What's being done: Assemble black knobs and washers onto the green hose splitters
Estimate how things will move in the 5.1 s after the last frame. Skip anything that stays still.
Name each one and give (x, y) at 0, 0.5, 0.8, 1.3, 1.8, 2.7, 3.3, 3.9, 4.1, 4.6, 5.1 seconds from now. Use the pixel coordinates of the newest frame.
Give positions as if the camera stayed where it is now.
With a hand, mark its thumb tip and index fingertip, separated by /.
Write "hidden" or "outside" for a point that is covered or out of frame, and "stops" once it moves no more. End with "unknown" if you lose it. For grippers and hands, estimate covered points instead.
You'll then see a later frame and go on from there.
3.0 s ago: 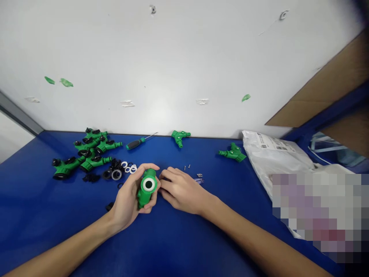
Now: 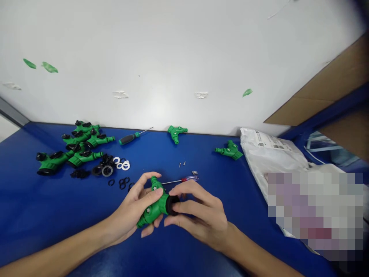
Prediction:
green Y-shaped hose splitter: (155, 204) (153, 203) (152, 202) (154, 201) (153, 198) (155, 194) (153, 195) (155, 197) (154, 198) (147, 185) (149, 196)
black threaded adapter ring: (172, 205) (171, 204) (169, 202) (169, 201) (167, 198) (169, 198) (170, 198) (172, 201) (173, 202) (161, 186) (165, 193)
left hand: (165, 183)/(162, 174) (163, 182)/(160, 173) (162, 180)/(159, 171) (162, 182)/(156, 171) (159, 179)/(156, 170) (166, 191)/(154, 169) (165, 199)/(149, 169) (167, 198)/(154, 170) (166, 202)/(151, 171) (158, 178)/(146, 162) (161, 182)/(156, 168)
right hand: (169, 220)/(173, 213) (168, 220)/(166, 201) (172, 211)/(166, 197) (168, 215)/(169, 195) (174, 202)/(173, 204) (167, 211)/(167, 189) (168, 209)/(166, 190) (168, 209)/(170, 203) (169, 209)/(168, 205) (177, 195)/(176, 191) (178, 197)/(173, 191)

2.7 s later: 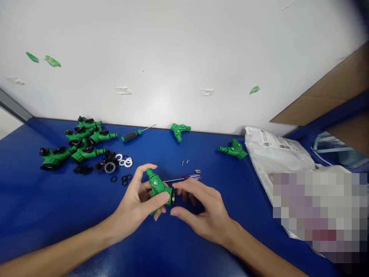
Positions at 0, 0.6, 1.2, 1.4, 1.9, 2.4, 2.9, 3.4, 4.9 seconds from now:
green Y-shaped hose splitter: (159, 192) (156, 193) (159, 195) (157, 196) (150, 182) (152, 193) (155, 202) (159, 209) (158, 208)
black threaded adapter ring: (174, 196) (175, 197) (175, 200) (176, 200) (165, 184) (169, 191) (170, 202) (174, 211) (174, 213)
white washer: (177, 189) (177, 189) (177, 189) (177, 189) (177, 189) (180, 190) (174, 204) (177, 212) (176, 213)
left hand: (170, 189)/(157, 167) (169, 197)/(153, 167) (171, 197)/(157, 168) (170, 200)/(154, 169) (161, 176)/(149, 159) (165, 180)/(159, 166) (167, 187)/(166, 175) (171, 194)/(172, 180) (172, 197)/(173, 183)
right hand: (171, 209)/(171, 187) (172, 207)/(170, 189) (172, 208)/(174, 201) (173, 208)/(171, 203) (180, 194)/(179, 189) (181, 195)/(177, 189) (176, 211)/(173, 200) (174, 216)/(170, 200) (174, 211)/(177, 205)

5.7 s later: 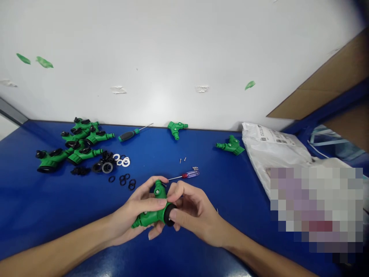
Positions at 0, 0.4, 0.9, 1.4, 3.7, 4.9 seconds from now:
green Y-shaped hose splitter: (155, 209) (156, 209) (158, 205) (157, 203) (159, 188) (170, 226)
black threaded adapter ring: (169, 215) (170, 215) (172, 214) (171, 211) (171, 200) hidden
left hand: (171, 198)/(170, 183) (169, 200)/(166, 180) (170, 201)/(165, 177) (169, 200)/(164, 173) (164, 192)/(159, 163) (164, 260)/(177, 212)
right hand: (169, 213)/(174, 207) (170, 215)/(174, 207) (169, 214)/(171, 205) (169, 211)/(171, 205) (187, 171)/(195, 180) (116, 164)/(107, 162)

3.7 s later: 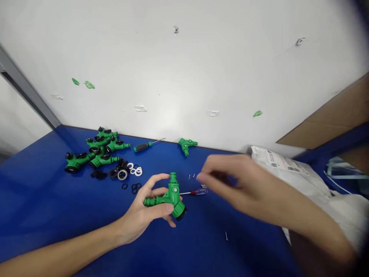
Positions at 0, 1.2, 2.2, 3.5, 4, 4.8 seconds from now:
green Y-shaped hose splitter: (171, 201) (180, 240) (178, 225) (176, 215) (174, 218) (180, 220)
black threaded adapter ring: (182, 214) hidden (180, 252) hidden hidden hidden
black valve knob: hidden hidden (139, 146) (183, 205) (183, 206) (188, 205)
left hand: (177, 205)/(171, 176) (175, 273)/(187, 228) (181, 239)/(185, 205) (184, 230)/(186, 191) (184, 255)/(172, 182) (184, 252)/(175, 184)
right hand: (199, 187)/(206, 197) (131, 172)/(122, 169) (138, 152)/(130, 151) (183, 209)/(180, 201) (181, 211)/(184, 208) (186, 212)/(191, 210)

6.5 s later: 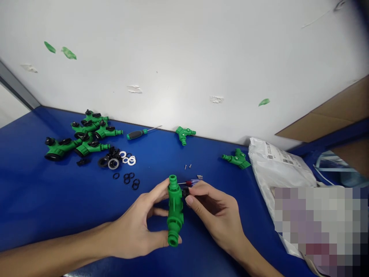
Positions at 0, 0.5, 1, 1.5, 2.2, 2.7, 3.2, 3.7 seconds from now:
black threaded adapter ring: hidden hidden hidden (184, 228) (184, 233) (187, 230) (184, 236) (183, 229)
black valve knob: (186, 192) (185, 196) (186, 194) (188, 195) (187, 199) (186, 201) stops
left hand: (181, 243)/(177, 172) (178, 246)/(176, 174) (181, 245)/(182, 179) (178, 239)/(181, 186) (175, 228)/(188, 190) (171, 243)/(180, 187) (170, 239)/(184, 187) (174, 240)/(188, 186)
right hand: (186, 198)/(187, 197) (185, 198)/(186, 204) (187, 195)/(187, 194) (192, 195)/(187, 194) (196, 207)/(186, 208) (196, 210)/(184, 211) (193, 210)/(187, 200) (191, 207)/(192, 198)

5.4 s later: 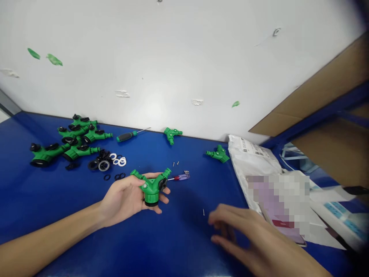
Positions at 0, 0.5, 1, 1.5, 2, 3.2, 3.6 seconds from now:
small silver screw: (204, 212) (197, 200) (193, 192) (185, 188) (183, 185) (170, 187) (170, 187)
left hand: (147, 181)/(166, 177) (149, 183)/(166, 179) (149, 183)/(166, 177) (149, 181)/(166, 176) (150, 182)/(167, 177) (152, 183)/(165, 175) (153, 185)/(165, 173)
right hand: (215, 243)/(202, 236) (201, 201)/(194, 202) (198, 193)/(196, 199) (192, 190)/(189, 195) (186, 183)/(186, 189) (174, 188)/(169, 189) (175, 188)/(169, 189)

